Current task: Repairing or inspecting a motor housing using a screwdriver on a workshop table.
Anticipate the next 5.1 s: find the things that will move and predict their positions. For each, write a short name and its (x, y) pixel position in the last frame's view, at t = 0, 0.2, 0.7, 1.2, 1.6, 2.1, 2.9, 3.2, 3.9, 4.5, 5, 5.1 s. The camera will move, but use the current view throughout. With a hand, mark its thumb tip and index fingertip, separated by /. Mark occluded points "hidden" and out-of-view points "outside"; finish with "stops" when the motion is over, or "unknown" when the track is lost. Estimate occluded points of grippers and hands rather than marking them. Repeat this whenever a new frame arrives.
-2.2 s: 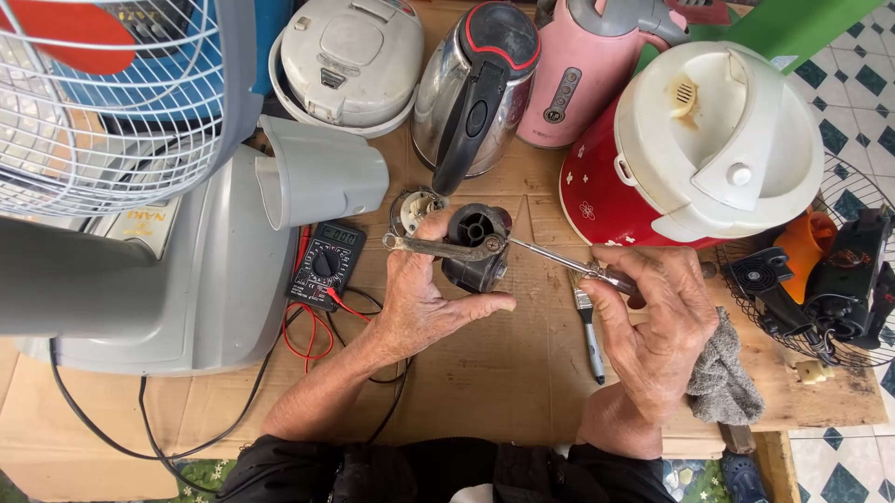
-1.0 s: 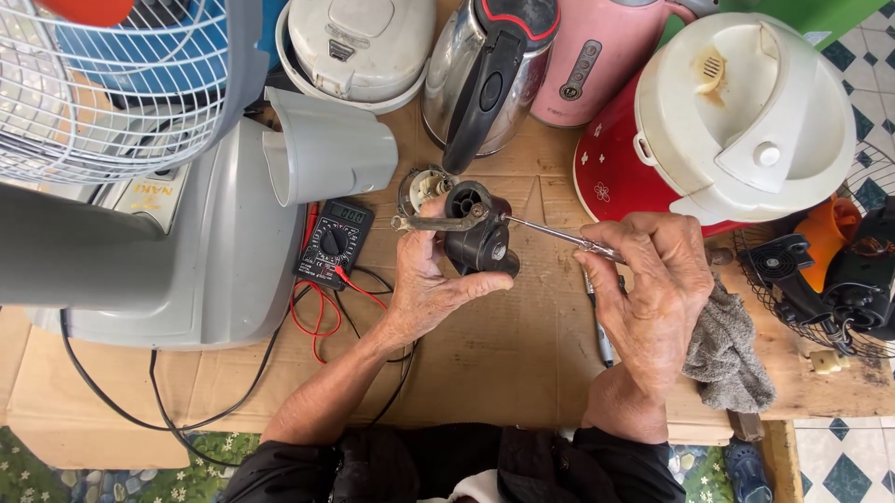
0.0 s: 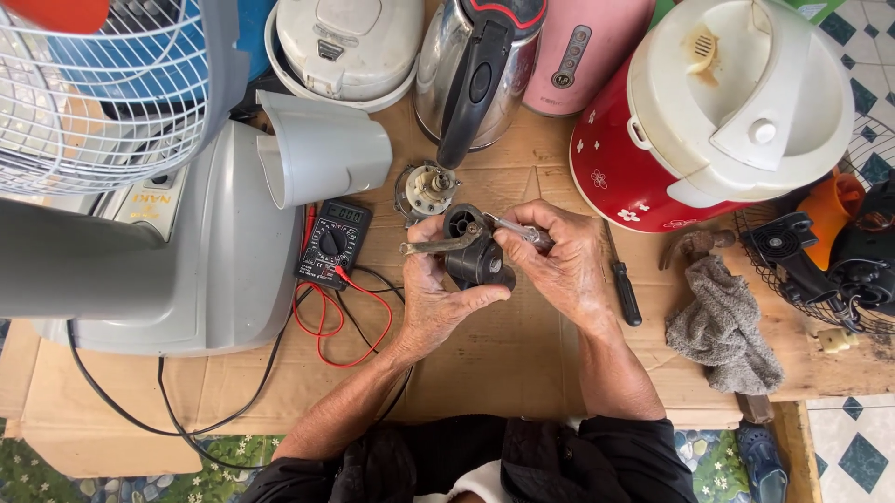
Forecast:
clear-handled screwdriver: (520, 231) (511, 235) (553, 206) (592, 233) (588, 248) (563, 244) (559, 242) (555, 241) (558, 245) stops
left hand: (512, 293)/(460, 220) (499, 291)/(459, 220) (453, 248)/(471, 234) (477, 265)/(474, 238) (479, 267)/(475, 221) (494, 282)/(468, 234) (494, 282)/(466, 230) (485, 279)/(458, 228) (487, 279)/(461, 228) (489, 281)/(460, 230) (496, 289)/(464, 237) (494, 289)/(462, 239)
right hand: (500, 233)/(507, 230) (494, 231)/(498, 227) (575, 236)/(565, 211) (609, 231)/(629, 221) (636, 244)/(633, 239) (602, 249)/(603, 238) (598, 249)/(596, 233) (595, 247)/(589, 234) (599, 257)/(597, 241) (594, 255)/(589, 243) (588, 247)/(603, 239) (583, 248)/(600, 240)

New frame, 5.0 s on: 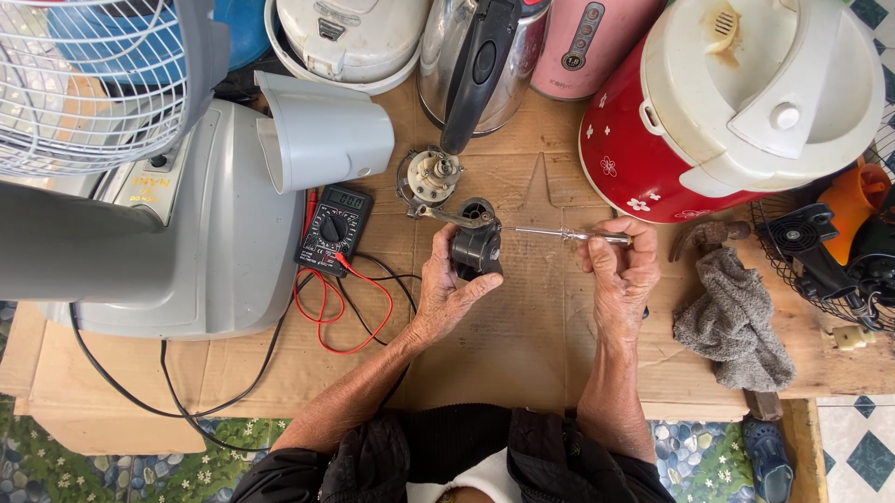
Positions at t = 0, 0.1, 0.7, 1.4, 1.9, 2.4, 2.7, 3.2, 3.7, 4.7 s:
clear-handled screwdriver: (572, 235) (567, 233) (569, 235) (561, 234) (555, 238) (553, 240) (542, 241) (545, 243) (554, 242) (554, 248)
left hand: (498, 277)/(466, 222) (496, 276)/(464, 224) (498, 276)/(466, 223) (496, 273)/(462, 223) (494, 272)/(460, 220) (497, 273)/(461, 219) (496, 272)/(461, 218) (499, 275)/(462, 217) (501, 274)/(458, 214) (490, 268)/(450, 207)
right hand: (594, 235)/(610, 226) (589, 236)/(607, 227) (611, 229)/(597, 222) (580, 237)/(595, 223) (569, 242)/(587, 225) (559, 244)/(566, 230) (552, 248)/(546, 230) (550, 250)/(554, 242) (564, 251)/(561, 251) (553, 255)/(557, 253)

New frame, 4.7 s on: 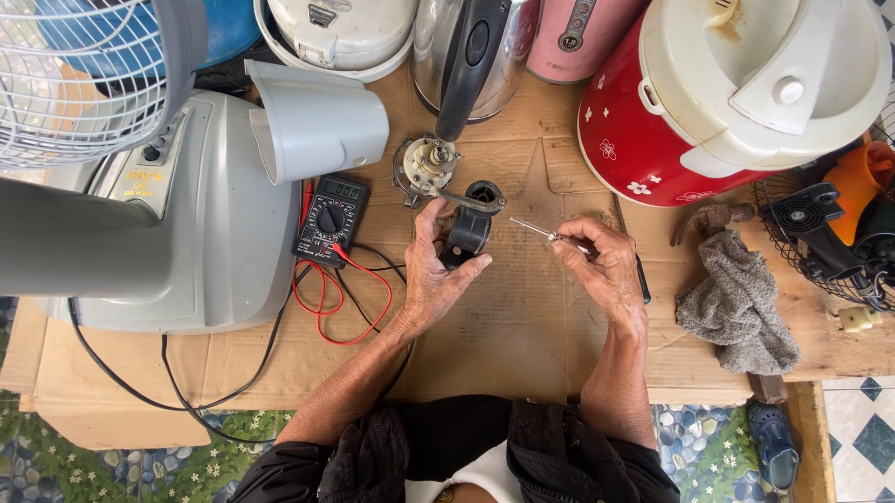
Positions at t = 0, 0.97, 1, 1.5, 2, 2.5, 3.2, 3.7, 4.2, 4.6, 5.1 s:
clear-handled screwdriver: (552, 236) (546, 235) (546, 235) (540, 230) (541, 229) (561, 220) (531, 218) stops
left hand: (488, 257)/(446, 196) (466, 242)/(453, 188) (468, 243)/(453, 189) (487, 252)/(443, 184) (485, 256)/(443, 188) (475, 247)/(457, 196) (441, 233)/(466, 210) (475, 255)/(465, 204) (472, 260)/(460, 208) (473, 261)/(451, 219) (463, 232)/(452, 213)
right hand: (551, 243)/(556, 241) (545, 243)/(556, 228) (545, 243)/(555, 228) (558, 232)/(549, 229) (554, 231)/(549, 227) (561, 228)/(576, 221) (538, 222)/(554, 207) (552, 214)/(557, 212) stops

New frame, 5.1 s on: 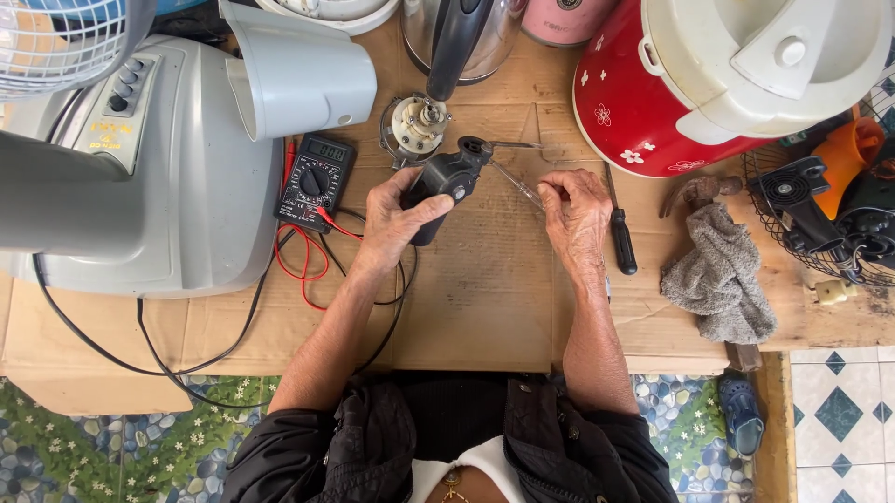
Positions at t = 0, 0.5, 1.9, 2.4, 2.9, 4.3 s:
black plastic motor housing with metal link arm: (445, 183) (454, 187) (430, 172) stops
clear-handled screwdriver: (526, 190) (525, 189) (529, 143) (522, 153) stops
left hand: (451, 198)/(440, 178) (439, 194)/(454, 177) (415, 186)/(425, 154) (420, 191)/(424, 156) (424, 191)/(426, 157) (432, 189)/(425, 164)
right hand: (542, 182)/(541, 183) (530, 205)/(543, 194) (558, 147)/(574, 137) (545, 151)/(555, 139) (531, 149)/(540, 139) (524, 149)/(534, 145)

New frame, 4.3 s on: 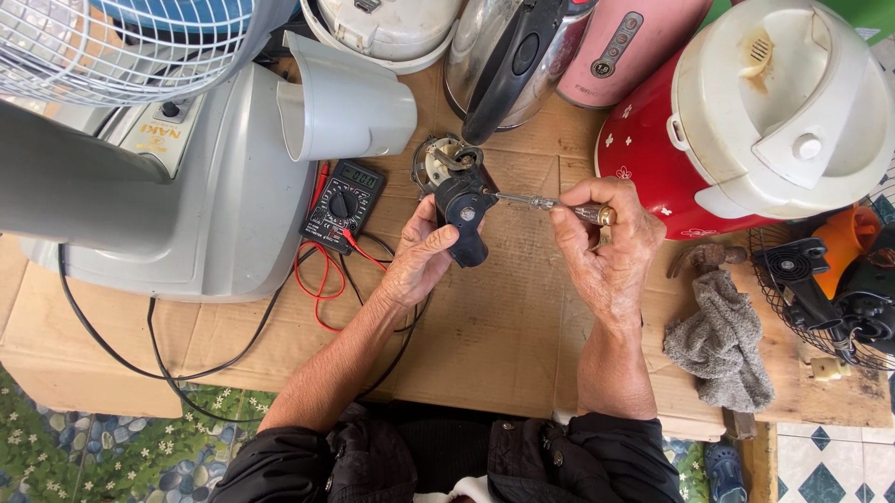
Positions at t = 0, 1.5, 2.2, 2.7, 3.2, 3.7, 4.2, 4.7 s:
right hand: (560, 202)/(570, 199) (542, 219)/(535, 209) (559, 183)/(573, 181) (560, 186)/(577, 179) (565, 189)/(577, 174) (571, 206)/(580, 184) stops

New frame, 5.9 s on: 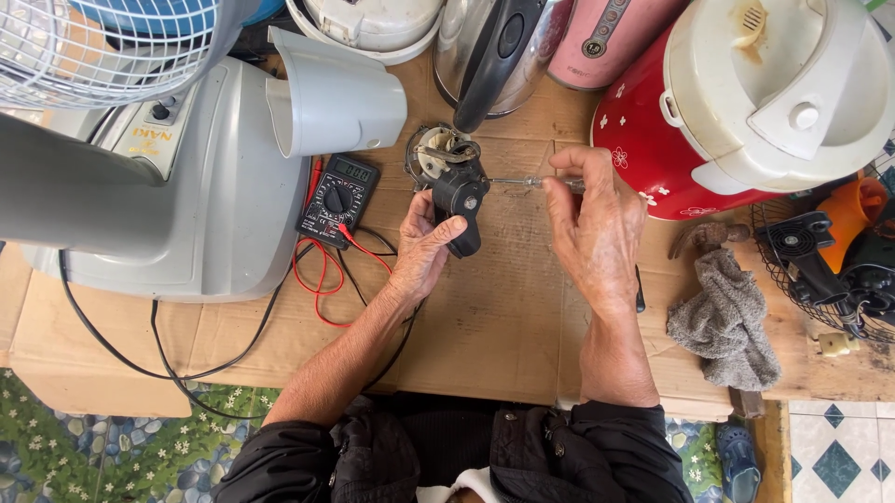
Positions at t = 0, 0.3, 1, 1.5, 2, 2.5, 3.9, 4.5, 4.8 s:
right hand: (551, 180)/(559, 163) (554, 170)/(560, 160) (548, 181)/(553, 166) (549, 176)/(550, 175) (542, 188)/(537, 178) (537, 186)/(548, 165) (549, 208)/(543, 190) stops

